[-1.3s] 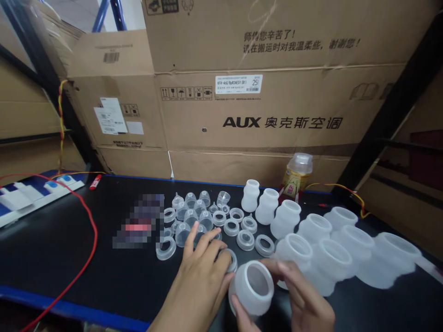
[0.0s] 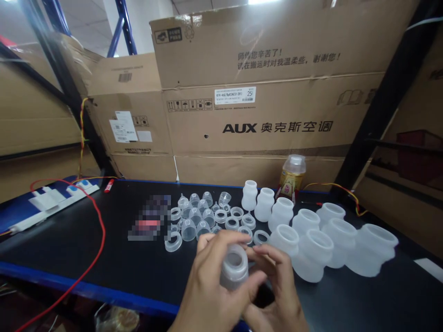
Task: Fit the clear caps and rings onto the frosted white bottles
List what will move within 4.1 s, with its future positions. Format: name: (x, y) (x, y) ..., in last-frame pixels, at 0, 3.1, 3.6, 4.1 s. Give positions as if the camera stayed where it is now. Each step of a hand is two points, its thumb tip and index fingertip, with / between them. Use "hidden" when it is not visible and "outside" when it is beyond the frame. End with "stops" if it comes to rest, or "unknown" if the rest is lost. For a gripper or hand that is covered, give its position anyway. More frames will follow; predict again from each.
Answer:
clear screw ring: (235, 261) hidden hidden (249, 267)
clear bottle nipple: hidden hidden (241, 233) (248, 263)
left hand: (248, 273)/(242, 242) (243, 238)/(254, 223) (237, 233)/(246, 231) (245, 274)/(246, 238)

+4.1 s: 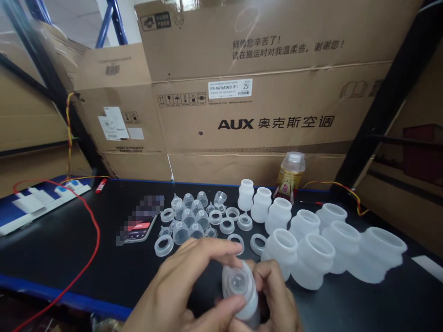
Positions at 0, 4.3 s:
clear screw ring: (239, 284) (226, 277)
clear bottle nipple: (238, 279) (228, 269)
left hand: (235, 290)/(236, 249) (196, 235)/(198, 228)

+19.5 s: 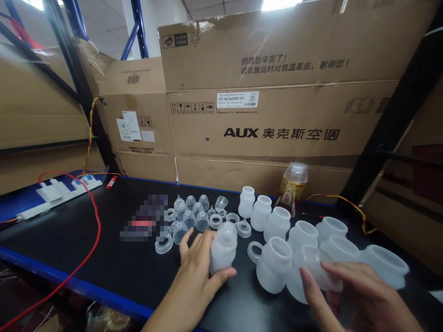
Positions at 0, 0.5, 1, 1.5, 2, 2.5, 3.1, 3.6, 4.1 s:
frosted white bottle: (222, 255) (229, 245) (229, 237) stops
clear screw ring: (225, 241) (231, 229) (231, 225) stops
clear bottle nipple: (227, 231) (231, 221) (232, 217) stops
clear dome cap: (227, 232) (231, 221) (232, 218) stops
frosted white bottle: (274, 265) (274, 265) (276, 262) (261, 277) (250, 298) (249, 294) (227, 291) (223, 289) (222, 288)
clear screw ring: hidden hidden (337, 268) (328, 272) (286, 274) (251, 275) (232, 268) (223, 269) (224, 267)
left hand: (228, 264)/(226, 248) (228, 258)/(221, 220) (290, 271)/(283, 245) (259, 275)/(267, 272) (254, 287)/(247, 261) (251, 300)/(247, 262) (228, 289)/(226, 259) (223, 286)/(217, 266) (225, 274)/(225, 275)

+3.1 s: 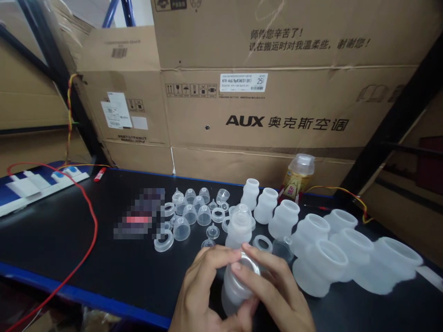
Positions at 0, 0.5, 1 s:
clear screw ring: (246, 268) (236, 270) (238, 269)
left hand: (241, 290)/(239, 259) (236, 288)/(232, 269) (238, 275)/(241, 278)

